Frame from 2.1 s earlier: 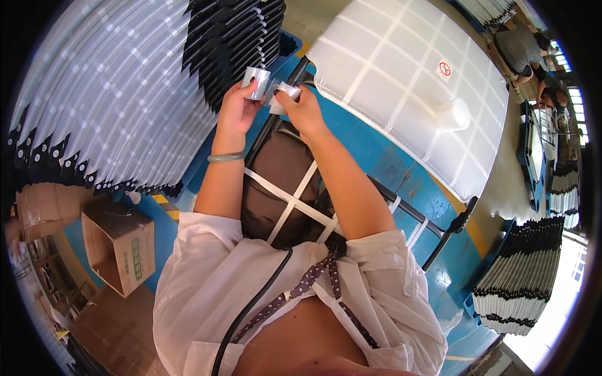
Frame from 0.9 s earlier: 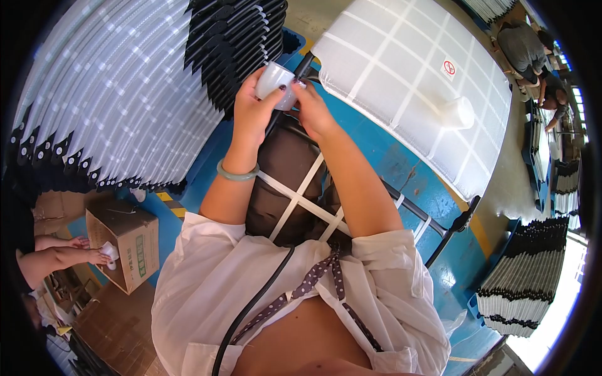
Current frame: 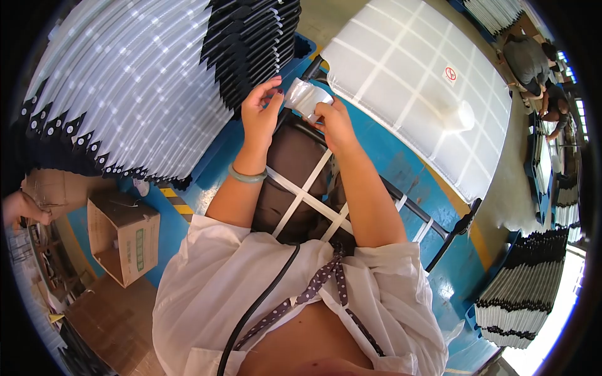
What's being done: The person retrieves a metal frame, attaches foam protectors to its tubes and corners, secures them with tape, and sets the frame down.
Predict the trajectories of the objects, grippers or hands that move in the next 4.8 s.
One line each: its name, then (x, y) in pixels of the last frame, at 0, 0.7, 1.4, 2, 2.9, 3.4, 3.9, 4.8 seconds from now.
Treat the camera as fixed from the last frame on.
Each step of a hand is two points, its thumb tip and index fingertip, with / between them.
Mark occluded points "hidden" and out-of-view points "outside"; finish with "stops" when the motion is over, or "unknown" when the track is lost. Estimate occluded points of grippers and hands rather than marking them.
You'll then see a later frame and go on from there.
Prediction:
roll of clear wrapping tape: (315, 103) (321, 108) (320, 105) (309, 103) (285, 83) (275, 80) (305, 93) (323, 112)
left hand: (281, 92)/(278, 79) (300, 100)/(298, 91) (290, 80)/(304, 95) (286, 85)/(301, 95) (281, 78)/(286, 75) (269, 74)/(275, 77) (306, 109)/(297, 84) (306, 89)/(307, 91)
right hand: (313, 106)/(314, 97) (317, 100)/(320, 94) (315, 102)/(316, 103) (307, 107)/(310, 86) (297, 99)/(300, 90) (296, 96)/(297, 91) (310, 102)/(307, 88) (311, 101)/(320, 97)

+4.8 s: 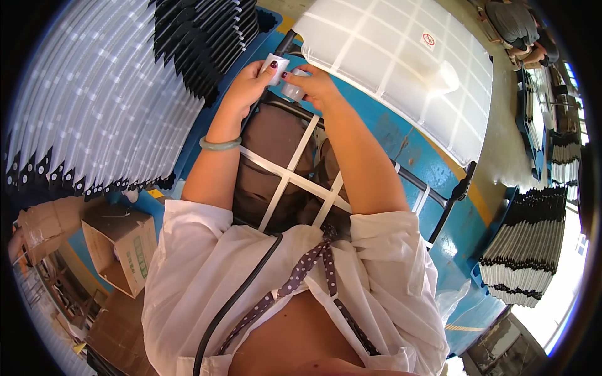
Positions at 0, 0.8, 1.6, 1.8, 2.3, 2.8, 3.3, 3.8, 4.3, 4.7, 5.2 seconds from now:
black metal frame with white fabric and straps: (379, 92) (377, 90) (397, 104) (399, 109) (383, 117) (340, 80) (347, 78) (367, 85) (373, 91) (349, 86) (332, 77)
roll of clear wrapping tape: (296, 86) (297, 82) (387, 162) (463, 226) (444, 241) (419, 138) (461, 194) (439, 194) hidden hidden hidden
white foam protector: (274, 69) (271, 69) (274, 68) (257, 77) (220, 80) (204, 87) (196, 85) (203, 80) stops
white foam protector: (443, 78) (443, 78) (443, 78) (443, 78) (443, 78) (443, 78) (468, 150) (443, 162) (421, 151) (445, 174) (449, 159)
left hand: (273, 63)/(276, 65) (275, 79)/(270, 65) (283, 83)/(279, 62) (268, 93)/(267, 69) (230, 97)/(225, 70) (218, 102)/(208, 80) (206, 86)/(179, 59) (431, 163)/(436, 161) (429, 160)/(445, 153) (438, 180)/(447, 172) (446, 175)/(455, 163)
right hand: (281, 76)/(292, 70) (289, 84)/(302, 65) (382, 159)/(386, 133) (468, 217)/(490, 206) (445, 226)/(448, 209) (411, 119)/(434, 57) (465, 175)/(474, 151) (440, 175)/(449, 172) (432, 175)/(435, 163) (464, 187)/(465, 184) (442, 182)/(444, 173)

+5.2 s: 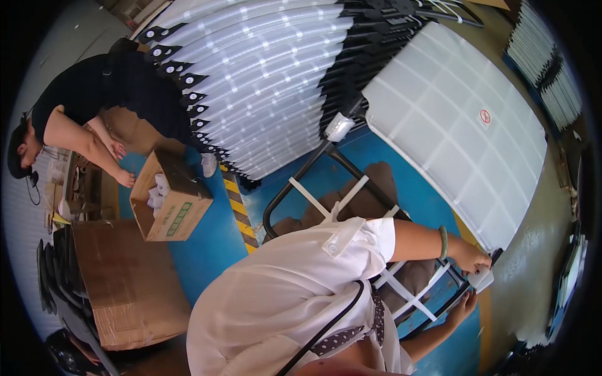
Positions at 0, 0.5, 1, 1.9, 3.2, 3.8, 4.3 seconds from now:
black metal frame with white fabric and straps: (423, 174) (425, 173) (446, 196) (456, 204) (463, 206) stops
roll of clear wrapping tape: hidden hidden hidden hidden hidden (477, 305) (482, 290)
white foam protector: (481, 278) (481, 278) (484, 284) (492, 297) (499, 291) stops
left hand: (474, 279)/(484, 273) (474, 274)/(478, 270) (478, 272)/(483, 269) (473, 281)/(478, 283) (484, 278)/(494, 280) (478, 276)/(486, 277) (478, 280)/(482, 279)
right hand: (467, 293)/(472, 287) (479, 279)/(480, 269) (469, 275)/(466, 271) (483, 290)/(483, 291) (473, 285)/(476, 285) (496, 304)/(501, 299) (502, 287)/(507, 285)

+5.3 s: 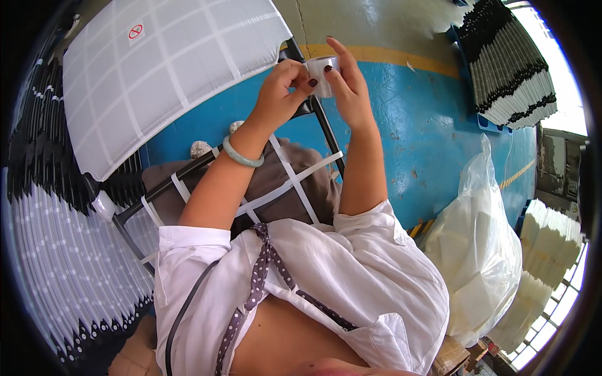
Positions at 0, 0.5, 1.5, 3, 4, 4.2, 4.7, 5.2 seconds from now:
roll of clear wrapping tape: (324, 77) (326, 67) (325, 74) (284, 88) (286, 87) (289, 87) (300, 86) (325, 72)
left hand: (313, 81)/(309, 78) (301, 78)/(293, 82) (297, 80)/(295, 80) (299, 80)/(287, 84) (277, 64)/(289, 68) (274, 69)/(289, 69) (279, 73)/(293, 78) (276, 78)/(288, 75)
right hand: (324, 71)/(332, 43) (317, 67)/(332, 49) (326, 66)/(323, 62) (302, 88)/(316, 56) (301, 82)/(306, 53) (304, 79)/(311, 52) (283, 107)/(304, 67) (324, 68)/(334, 55)

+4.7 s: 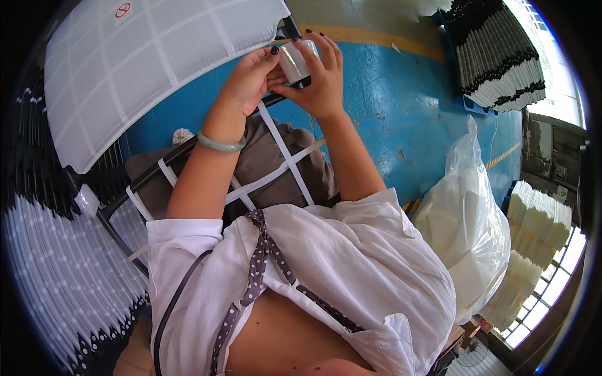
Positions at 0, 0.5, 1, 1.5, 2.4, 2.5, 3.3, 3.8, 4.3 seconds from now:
black metal frame with white fabric and straps: (174, 83) (172, 85) (175, 83) (171, 85) (175, 86) (177, 82) (172, 87) (169, 84) (161, 89)
roll of clear wrapping tape: (296, 61) (322, 48) (330, 52) (296, 67) (280, 72) (279, 71) (267, 78) (306, 153) (154, 255)
left hand: (274, 48)/(287, 54) (270, 54)/(282, 51) (266, 60)/(276, 58) (281, 67)/(265, 52) (293, 73)/(283, 58) (291, 72)/(284, 59) (278, 82)/(278, 61) (298, 178)/(320, 161) (187, 267)/(157, 245)
right hand: (277, 83)/(302, 41) (322, 43)/(332, 31) (331, 45)/(330, 46) (304, 41)/(289, 46) (313, 36)/(297, 33) (306, 40)/(297, 34) (301, 38)/(292, 32) (291, 42)/(283, 35) (310, 26)/(290, 36)

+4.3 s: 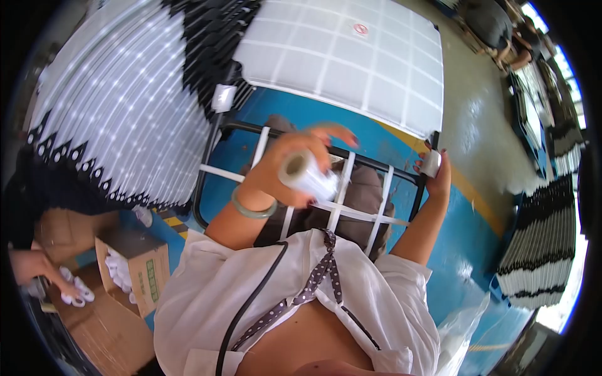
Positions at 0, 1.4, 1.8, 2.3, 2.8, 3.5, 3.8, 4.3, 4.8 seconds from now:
black metal frame with white fabric and straps: (334, 102) (354, 108) (351, 102) (374, 106) (377, 109) (389, 124) (386, 120) (375, 109) (371, 107)
roll of clear wrapping tape: (307, 175) (236, 147) (235, 147) (232, 149) (231, 141) (225, 135) (234, 140) stops
white foam protector: (431, 164) (436, 181) (436, 181) (444, 182) (444, 181) (452, 190) (446, 184) (446, 176) (445, 177)
left hand: (316, 202)/(322, 172) (242, 153)/(232, 144) (243, 153)/(232, 144) (238, 143)/(235, 136) (235, 136)/(231, 127) (243, 127)/(233, 123) (238, 129)/(231, 122) stops
right hand: (442, 149)/(427, 146) (448, 165)/(442, 168) (441, 165)/(439, 165) (443, 168)/(442, 169) (444, 167)/(443, 165) (457, 172)/(446, 169) (449, 170)/(439, 165) stops

